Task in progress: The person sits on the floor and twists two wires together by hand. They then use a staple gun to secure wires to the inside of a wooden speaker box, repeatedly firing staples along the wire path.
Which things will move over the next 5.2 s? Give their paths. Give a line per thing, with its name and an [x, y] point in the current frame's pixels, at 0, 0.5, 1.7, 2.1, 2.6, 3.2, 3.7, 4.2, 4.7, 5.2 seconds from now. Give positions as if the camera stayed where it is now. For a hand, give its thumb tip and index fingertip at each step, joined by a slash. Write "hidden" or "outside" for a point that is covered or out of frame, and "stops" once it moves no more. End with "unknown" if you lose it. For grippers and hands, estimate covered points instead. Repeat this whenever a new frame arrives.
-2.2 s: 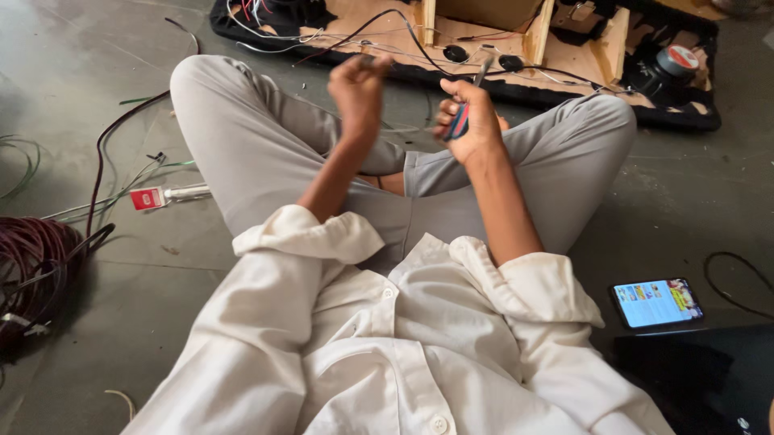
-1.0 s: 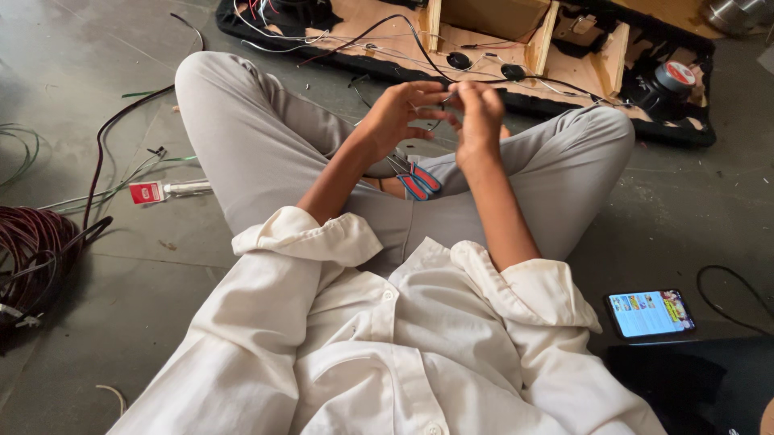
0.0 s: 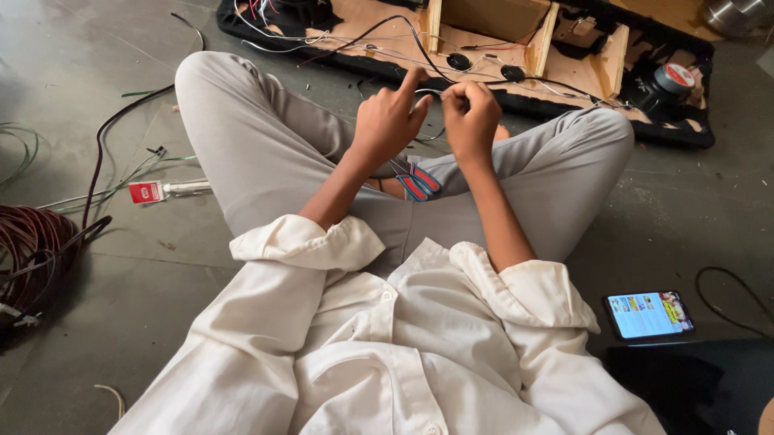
pair of thin dark and white wires: [435, 111] [430, 112] [421, 114] [419, 117] [417, 117] [406, 118] [403, 118] stops
left hand: [423, 106]/[418, 83] [421, 95]/[424, 97] [408, 79]/[410, 89] [416, 80]/[420, 91] [415, 80]/[422, 88] [407, 96]/[409, 111] [407, 97]/[407, 105] [398, 99]/[398, 93] [407, 103]/[407, 97] [405, 93]/[402, 92]
right hand: [449, 90]/[449, 93] [432, 96]/[433, 104] [430, 101]/[436, 94] [428, 97]/[437, 92] [420, 93]/[430, 91] [416, 104]/[415, 94] [411, 102]/[414, 100] [411, 107]/[413, 104] [418, 93]/[419, 104] [410, 98]/[415, 98]

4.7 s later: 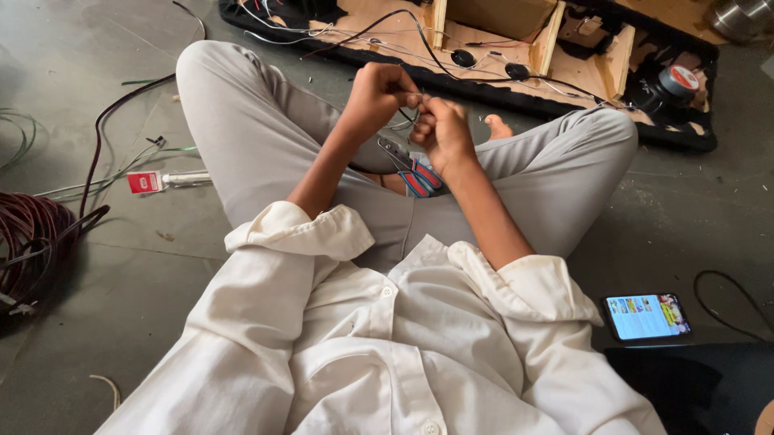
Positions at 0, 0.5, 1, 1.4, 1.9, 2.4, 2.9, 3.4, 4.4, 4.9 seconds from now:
left hand: [413, 99]/[413, 93] [410, 88]/[408, 87] [410, 88]/[407, 86] [410, 98]/[410, 92] [410, 82]/[407, 83] stops
right hand: [424, 88]/[424, 100] [417, 94]/[422, 94] [427, 92]/[428, 81] [422, 89]/[420, 107] [421, 93]/[421, 88] [425, 90]/[428, 91] [422, 99]/[425, 94] [434, 87]/[434, 85] [418, 99]/[422, 100] [432, 81]/[435, 88]

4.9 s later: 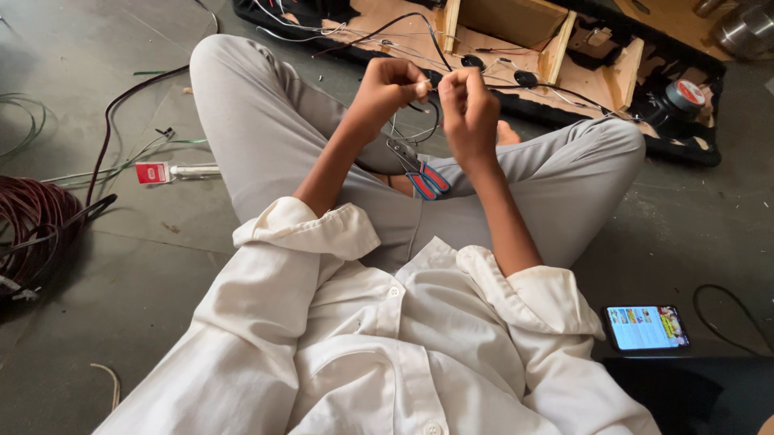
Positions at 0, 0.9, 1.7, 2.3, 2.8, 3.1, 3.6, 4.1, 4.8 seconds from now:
left hand: [426, 87]/[424, 89] [425, 86]/[422, 87] [428, 85]/[425, 85] [424, 86]/[420, 92] [427, 92]/[422, 97] [427, 96]/[422, 97] [424, 83]/[422, 89] [415, 68]/[417, 70] [411, 92]/[415, 94]
right hand: [447, 82]/[448, 90] [446, 94]/[444, 86] [444, 90]/[439, 96] [443, 89]/[432, 98] [439, 94]/[433, 104] [436, 95]/[432, 106] [444, 88]/[438, 97] [430, 94]/[431, 92] [425, 101]/[427, 97]

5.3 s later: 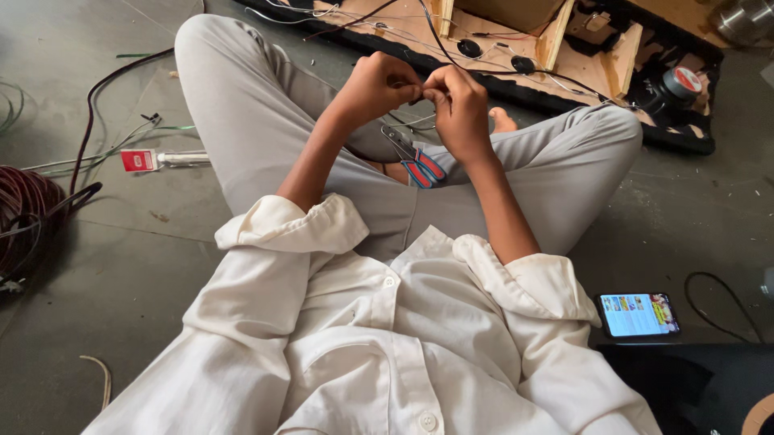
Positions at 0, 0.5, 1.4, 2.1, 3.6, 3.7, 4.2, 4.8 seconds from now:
left hand: [415, 90]/[417, 86] [416, 92]/[421, 91] [415, 89]/[419, 92] [419, 80]/[426, 79] stops

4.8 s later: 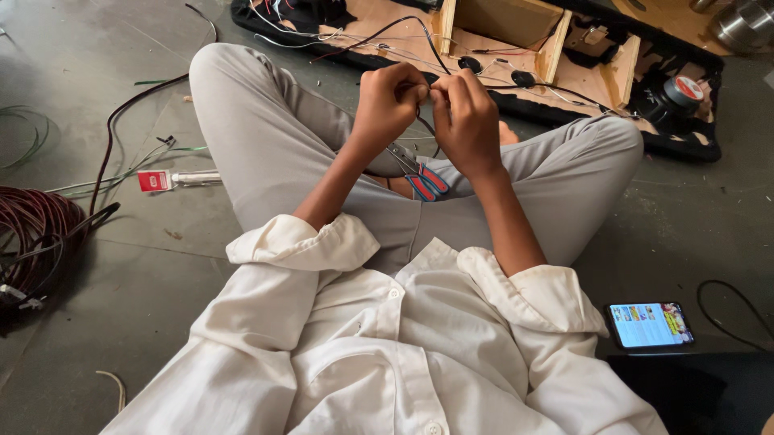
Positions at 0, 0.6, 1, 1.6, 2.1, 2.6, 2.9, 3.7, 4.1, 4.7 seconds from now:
pair of thin dark and white wires: [426, 121] [428, 125] [435, 126] [443, 104] [465, 82] [447, 56] [422, 44] outside outside outside
left hand: [419, 88]/[420, 88] [416, 90]/[420, 88] [425, 99]/[429, 96] [453, 75]/[449, 59] outside outside outside outside outside [354, 26]/outside
right hand: [436, 91]/[441, 92] [438, 98]/[440, 96] [442, 92]/[444, 96] [474, 63]/[469, 81] outside outside [438, 3]/[434, 14] outside [375, 3]/[369, 1] outside

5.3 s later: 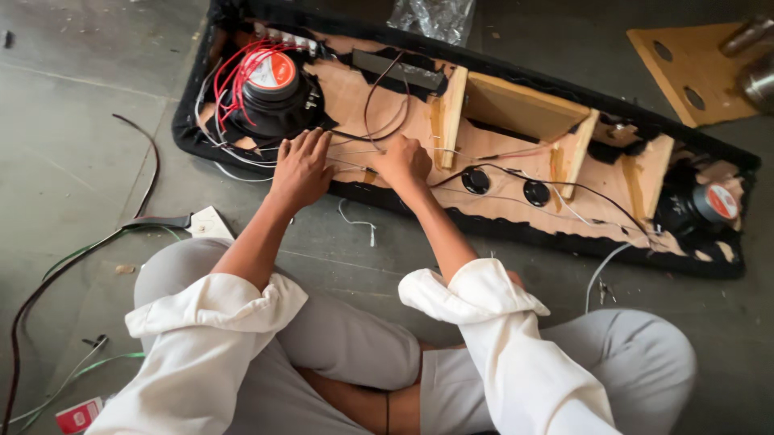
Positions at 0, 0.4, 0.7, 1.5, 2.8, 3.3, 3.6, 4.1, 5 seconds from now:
pair of thin dark and white wires: [379, 130] [374, 136] [376, 126] hidden [463, 223] [463, 223] [463, 223] [463, 223] hidden
left hand: [331, 168]/[325, 130] [331, 169]/[328, 138] [335, 161]/[329, 134] outside [357, 233]/[331, 218] [413, 244]/[400, 223] [385, 238]/[375, 218] [433, 236]/[432, 194] [703, 339]/[699, 315]
right hand: [377, 153]/[387, 152] [373, 139]/[387, 117] [396, 359]/[398, 349] outside [367, 253]/[365, 260] [445, 148]/[453, 142] [645, 265]/[632, 238] outside [768, 338]/outside

